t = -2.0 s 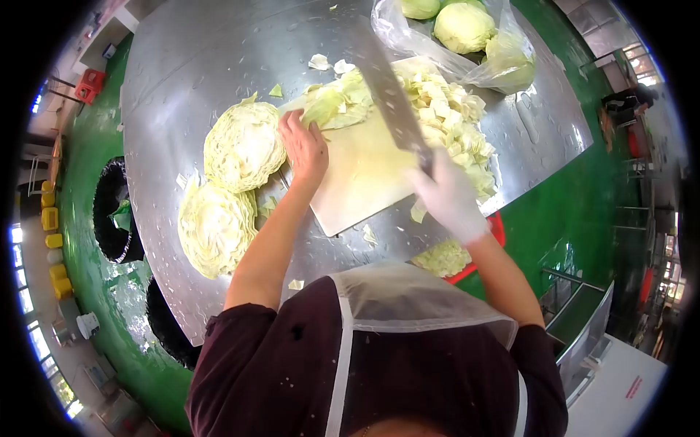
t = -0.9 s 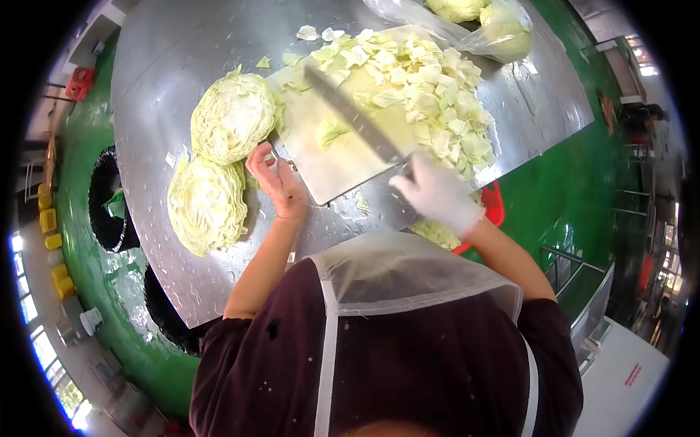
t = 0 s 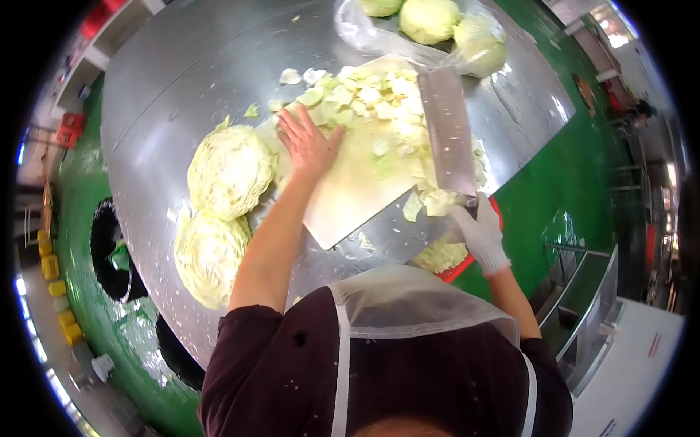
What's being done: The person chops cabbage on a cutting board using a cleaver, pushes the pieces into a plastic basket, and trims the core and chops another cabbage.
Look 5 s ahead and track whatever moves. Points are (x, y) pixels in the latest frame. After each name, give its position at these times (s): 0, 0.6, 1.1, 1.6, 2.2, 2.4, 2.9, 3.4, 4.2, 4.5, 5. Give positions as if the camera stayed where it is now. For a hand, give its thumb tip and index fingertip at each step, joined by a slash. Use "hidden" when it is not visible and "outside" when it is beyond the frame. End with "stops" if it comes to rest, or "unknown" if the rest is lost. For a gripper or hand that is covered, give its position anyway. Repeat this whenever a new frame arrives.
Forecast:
steel cleaver: (448, 133) (499, 139) (482, 154) (516, 216) (474, 113) (486, 130) (526, 215) (503, 240) (509, 267) (510, 262) (516, 263)
pile of chopped cabbage: (402, 115) (463, 129) (476, 157) (462, 126) (444, 127) (461, 145) (481, 225) (456, 236) stops
left hand: (341, 127)/(298, 106) (406, 136)/(401, 88) (445, 226)/(448, 161) (491, 233)/(512, 225) (429, 89)/(416, 70) (464, 122)/(451, 93) (513, 209)/(523, 188) (459, 94)/(443, 81) (424, 219)/(424, 163) (454, 213)/(457, 175) (495, 238)/(512, 218)
right hand: (453, 208)/(459, 202) (516, 180)/(524, 182) (514, 191)/(518, 189) (528, 256)/(531, 254) (506, 149)/(508, 146) (516, 165)/(517, 163) (525, 257)/(530, 258) (488, 280)/(492, 280) (488, 295)/(489, 298) (486, 291)/(489, 293) (489, 293)/(494, 294)

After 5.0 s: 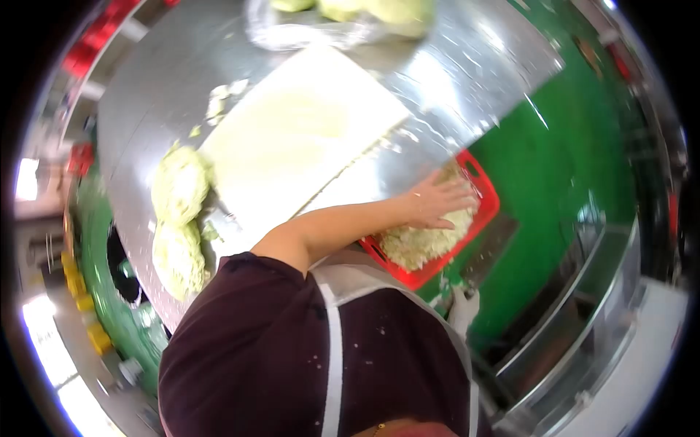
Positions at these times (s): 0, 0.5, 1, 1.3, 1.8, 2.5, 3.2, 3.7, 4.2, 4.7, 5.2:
steel cleaver: (489, 249) (468, 216) (478, 186) (513, 223) (528, 243) (349, 88) (334, 98) (288, 118) (274, 129) (259, 141) (241, 158)
cabbage half: (179, 186) (179, 186) (179, 186) (179, 186) (179, 186) (179, 186) (183, 156) (256, 162) (256, 162) (255, 166) (249, 170)
left hand: (448, 220)/(468, 195) (236, 84)/(218, 84) (324, 112)/(330, 112) (442, 216)/(457, 197) (417, 182)/(419, 154) (271, 209)/(249, 186) (182, 169)/(164, 153) (263, 194)/(243, 169) (260, 194)/(245, 170) (250, 195)/(239, 176) (242, 195)/(235, 183)
right hand: (455, 287)/(462, 287) (441, 263)/(448, 263) (446, 243)/(454, 246) (470, 269)/(476, 273) (484, 280)/(489, 284) (367, 152)/(374, 148) (353, 162)/(362, 159) (329, 182)/(345, 176) (312, 169)/(329, 163) (293, 171)/(310, 166) (286, 196)/(303, 190)

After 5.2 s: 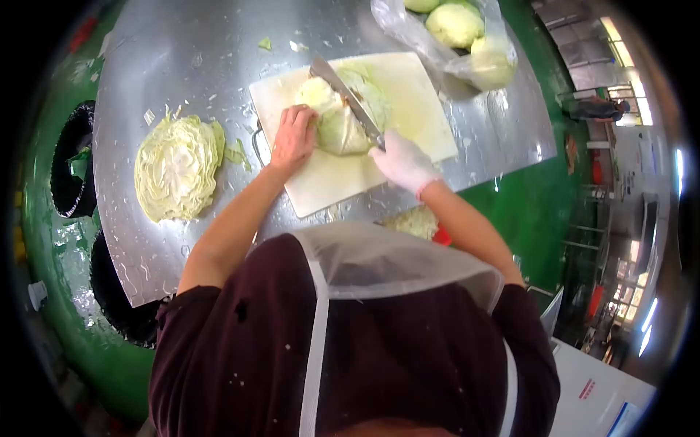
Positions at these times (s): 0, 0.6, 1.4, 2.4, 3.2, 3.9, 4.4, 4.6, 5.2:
steel cleaver: (346, 98) (332, 87) (431, 124) (449, 123) (413, 104) (409, 106) (438, 123) stops
cabbage half: (339, 113) (326, 114) (351, 114) (385, 118) (380, 122) (380, 121) (372, 122) (386, 127) (391, 123)
pile of chopped cabbage: hidden hidden hidden hidden (444, 118) (444, 118) (451, 131) (446, 135) (446, 135)
left hand: (310, 131)/(314, 116) (295, 145)/(291, 132) (311, 139)/(357, 89) (390, 153)/(393, 92) (380, 146)/(376, 91) (387, 158)/(374, 89) (362, 147)/(405, 116) (345, 128)/(399, 146) (414, 143)/(389, 94)
right hand: (377, 155)/(387, 158) (366, 146)/(380, 141) (426, 188)/(440, 183) (442, 180)/(445, 184) (422, 158)/(427, 160) (414, 163)/(418, 165) (433, 173)/(430, 181) (428, 174)/(432, 178) (422, 173)/(427, 174)

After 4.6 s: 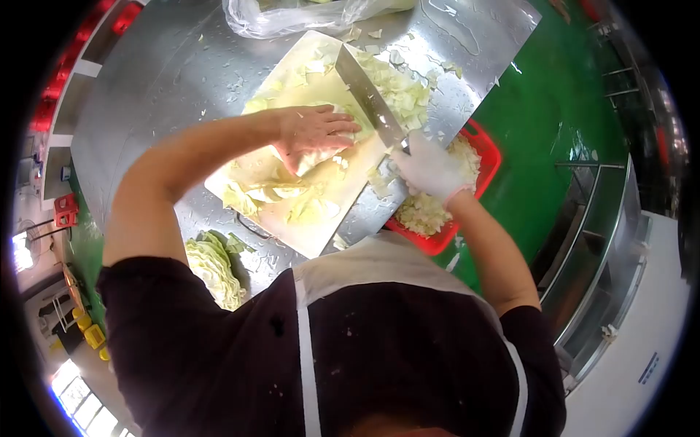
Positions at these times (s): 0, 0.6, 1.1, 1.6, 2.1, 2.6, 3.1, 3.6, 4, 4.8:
steel cleaver: (369, 95) (366, 97) (362, 100) (325, 102) (312, 109) (309, 117) (340, 96) (325, 166) (342, 130) (325, 146)
cabbage half: (328, 137) (328, 130) (316, 132) (310, 134) (310, 140) (304, 142) (304, 147) hidden hidden hidden
pile of chopped cabbage: (396, 90) (396, 90) (395, 91) (365, 96) stops
left hand: (292, 170)/(352, 146) (365, 132)/(306, 105) (328, 174)/(325, 120) (326, 166)/(284, 119) (325, 162)/(283, 126) (300, 138)/(274, 118) (284, 151)/(320, 126) (244, 169)/(240, 138) (210, 164)/(189, 150) (315, 173)/(283, 166)
right hand: (400, 153)/(410, 150) (391, 159)/(402, 151) (396, 163)/(407, 159) (364, 142)/(380, 137) (356, 149)/(370, 142) (351, 161)/(365, 155) (380, 158)/(396, 156) (377, 217)/(392, 207) (390, 176)/(406, 165) (378, 203)/(398, 192)

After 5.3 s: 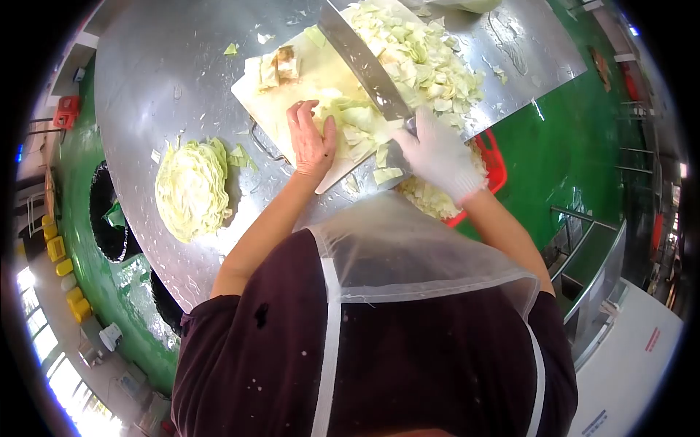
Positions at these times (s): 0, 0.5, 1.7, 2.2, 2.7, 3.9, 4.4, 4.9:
steel cleaver: (362, 60) (327, 93) (424, 16) (399, 9) (459, 74) (510, 206) (505, 216) (510, 219)
pile of chopped cabbage: (420, 61) (420, 61) (402, 69) (398, 88) (425, 133) (438, 179) stops
left hand: (325, 119)/(315, 103) (294, 137)/(290, 127) (384, 115)/(356, 57) (367, 85)/(352, 40) (419, 143)/(435, 83) (479, 91)/(481, 83) (512, 81)/(510, 67) (451, 87)/(445, 61)
right hand: (397, 135)/(411, 133) (399, 140)/(411, 131) (473, 61)/(480, 58) (451, 30)/(446, 26) (514, 100)/(513, 95) (485, 233)/(488, 232) (476, 241)/(481, 243) (478, 243)/(482, 245)

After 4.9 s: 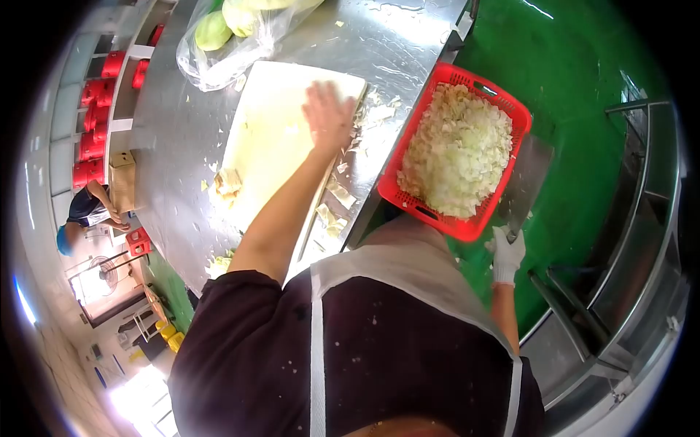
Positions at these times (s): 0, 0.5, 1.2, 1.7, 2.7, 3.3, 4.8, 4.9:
steel cleaver: (527, 180) (511, 162) (518, 196) (417, 107) (270, 134) (278, 125) (248, 182) (247, 179)
cabbage core chunk: (227, 184) (227, 184) (227, 184) (226, 182) (275, 187) (274, 198) (276, 188) (275, 190)
left hand: (350, 100)/(327, 82) (353, 240)/(338, 206) (453, 143)/(457, 102) (236, 190)/(208, 179) (287, 201)/(266, 179) (264, 196)/(253, 174) (272, 195)/(266, 190) (269, 196)/(263, 186)
right hand: (497, 230)/(505, 228) (491, 216)/(498, 212) (495, 247)/(502, 247) (432, 182)/(443, 166) (308, 171)/(337, 150) (320, 160)/(343, 145) (292, 193)/(304, 185) (293, 190)/(305, 182)

